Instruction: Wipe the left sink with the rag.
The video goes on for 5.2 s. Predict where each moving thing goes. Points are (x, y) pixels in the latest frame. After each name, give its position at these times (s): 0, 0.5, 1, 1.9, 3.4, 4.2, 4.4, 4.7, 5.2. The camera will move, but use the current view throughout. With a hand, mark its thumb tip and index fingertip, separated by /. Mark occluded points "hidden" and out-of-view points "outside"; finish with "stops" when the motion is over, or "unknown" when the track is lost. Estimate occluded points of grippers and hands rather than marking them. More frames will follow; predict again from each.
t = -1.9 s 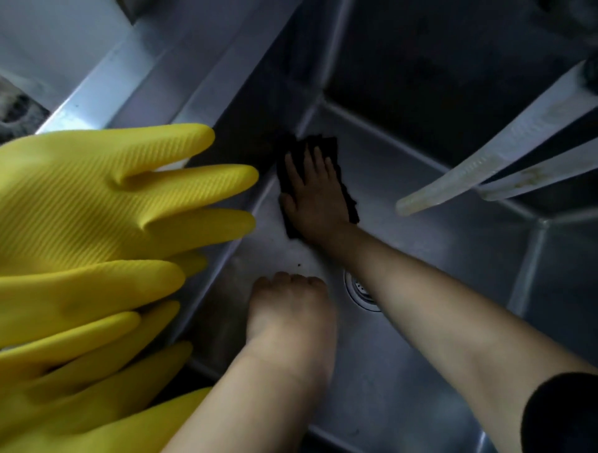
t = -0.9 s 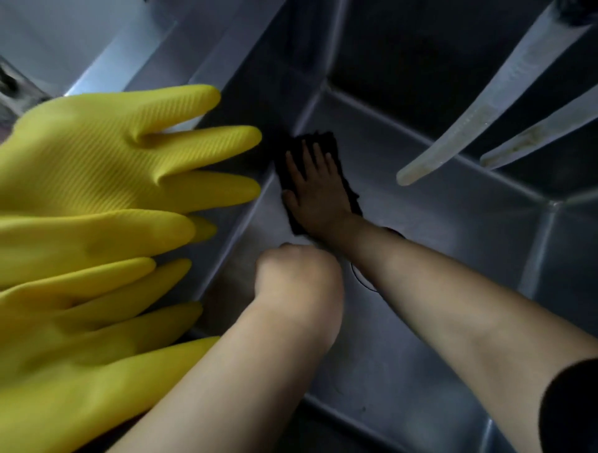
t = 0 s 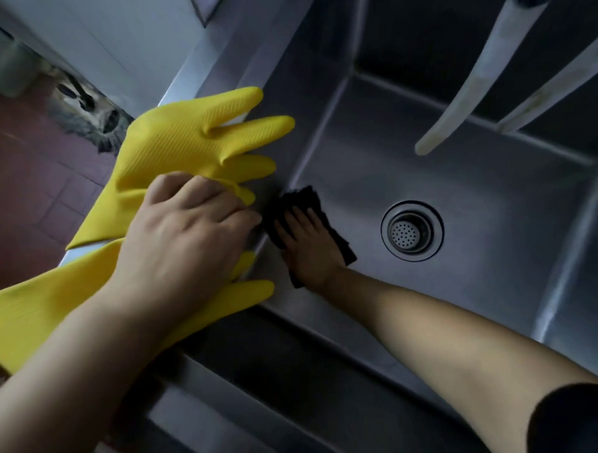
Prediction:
dark brown rag: (306, 234) (318, 301) (380, 331) (389, 311) (430, 256) (435, 264) (438, 260) (495, 241) (400, 156)
left hand: (250, 210)/(250, 216) (235, 202)/(230, 218) (234, 202)/(230, 221) (311, 276)/(312, 273) (395, 237)/(414, 209) (390, 249)/(408, 212) (389, 248)/(408, 213) (391, 249)/(409, 206) (380, 291)/(354, 215)
right hand: (287, 251)/(280, 221) (307, 325)/(292, 315) (364, 359)/(344, 335) (368, 342)/(354, 308) (399, 239)/(394, 230) (403, 236)/(401, 240) (422, 238)/(419, 246) (493, 235)/(494, 229) (375, 169)/(380, 139)

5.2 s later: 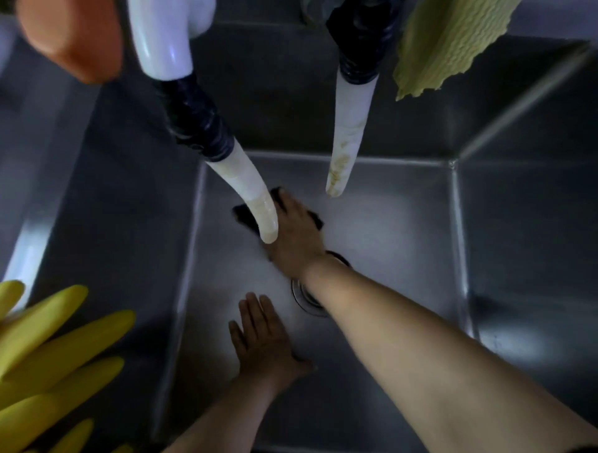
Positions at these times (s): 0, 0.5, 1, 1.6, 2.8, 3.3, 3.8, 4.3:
dark brown rag: (280, 215) (322, 178) (351, 202) (281, 215) (338, 374) (387, 329) (434, 200) (453, 338)
left hand: (314, 360)/(254, 297) (316, 367)/(258, 294) (318, 367)/(258, 295) (255, 353)/(226, 319) (316, 414)/(341, 411) (391, 372)/(400, 315) (453, 223)/(442, 180) (443, 396)/(455, 362)
right hand: (262, 237)/(255, 205) (308, 191)/(308, 161) (330, 211)/(337, 179) (277, 236)/(269, 196) (567, 231)/(538, 218) (595, 217)/(581, 233) (588, 213)/(575, 227) (591, 212)/(580, 225)

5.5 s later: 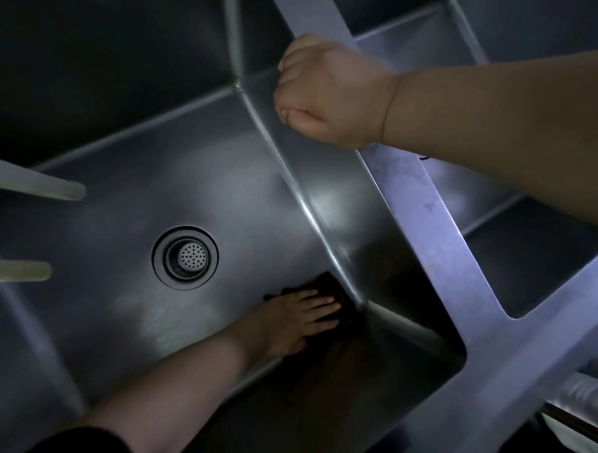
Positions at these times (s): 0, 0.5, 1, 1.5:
dark brown rag: (313, 306) (267, 335) (229, 407) (197, 386)
left hand: (304, 343)/(333, 320) (262, 368)/(289, 340) (157, 430)/(163, 383) outside
right hand: (284, 100)/(296, 105) (287, 103)/(304, 108) (279, 175)/(289, 168) (243, 380)/(207, 383)

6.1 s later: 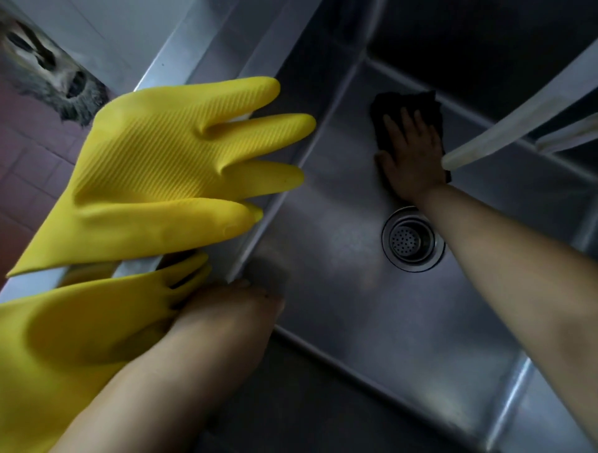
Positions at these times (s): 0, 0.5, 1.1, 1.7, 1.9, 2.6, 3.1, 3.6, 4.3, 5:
dark brown rag: (409, 135) (357, 287) (475, 221) (383, 117) (426, 125) (544, 245) (465, 225) (381, 288) (499, 169) (433, 315)
left hand: (271, 326)/(274, 306) (296, 335)/(290, 320) (386, 269)/(379, 251) (380, 257)/(374, 229) (378, 258)/(369, 232) (385, 262)/(377, 237) (378, 262)/(368, 246) (368, 254)/(357, 241) (379, 256)/(365, 242) (371, 256)/(365, 241)
right hand: (381, 152)/(388, 117) (343, 331)/(328, 295) (436, 227)/(460, 194) (360, 133)/(359, 98) (402, 136)/(413, 100) (504, 240)/(534, 220) (430, 221)/(452, 198) (358, 319)/(352, 284) (466, 178)/(482, 143) (397, 342)/(406, 303)

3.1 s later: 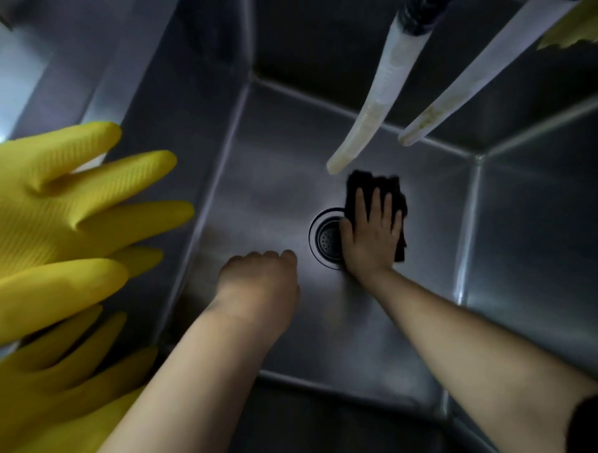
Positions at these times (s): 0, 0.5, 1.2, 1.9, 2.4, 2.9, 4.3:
dark brown rag: (376, 215) (318, 292) (393, 159) (368, 304) (426, 248) (365, 378) (439, 390)
left hand: (299, 270)/(288, 257) (288, 265)/(276, 255) (298, 265)/(284, 254) (292, 266)/(284, 253) (292, 263)/(285, 245) (294, 266)/(288, 258) (305, 274)/(298, 256)
right hand: (345, 218)/(361, 193) (303, 328)/(290, 295) (369, 172)/(374, 140) (343, 339)/(344, 299) (442, 275)/(416, 243) (391, 394)/(364, 368) (428, 393)/(416, 388)

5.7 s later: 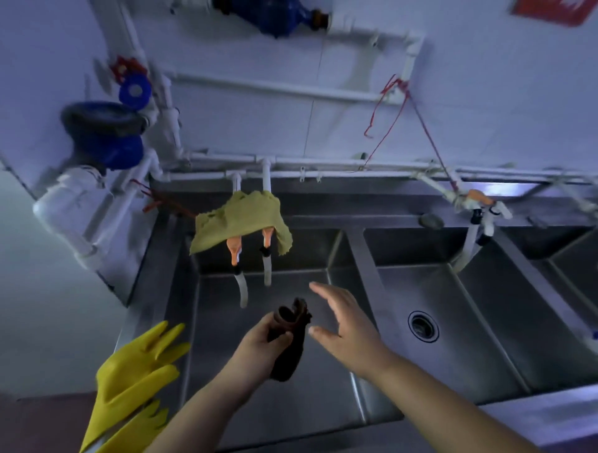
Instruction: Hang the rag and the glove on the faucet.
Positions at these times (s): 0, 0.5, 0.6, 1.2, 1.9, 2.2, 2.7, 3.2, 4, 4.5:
dark brown rag: (291, 338) (381, 372) (411, 365) outside outside outside outside outside outside outside
left hand: (286, 336)/(299, 325) (373, 366)/(368, 341) (408, 387)/(396, 352) outside outside outside outside outside outside outside
right hand: (306, 327)/(305, 283) (387, 346)/(396, 357) (430, 348)/(445, 365) outside outside outside outside outside outside outside

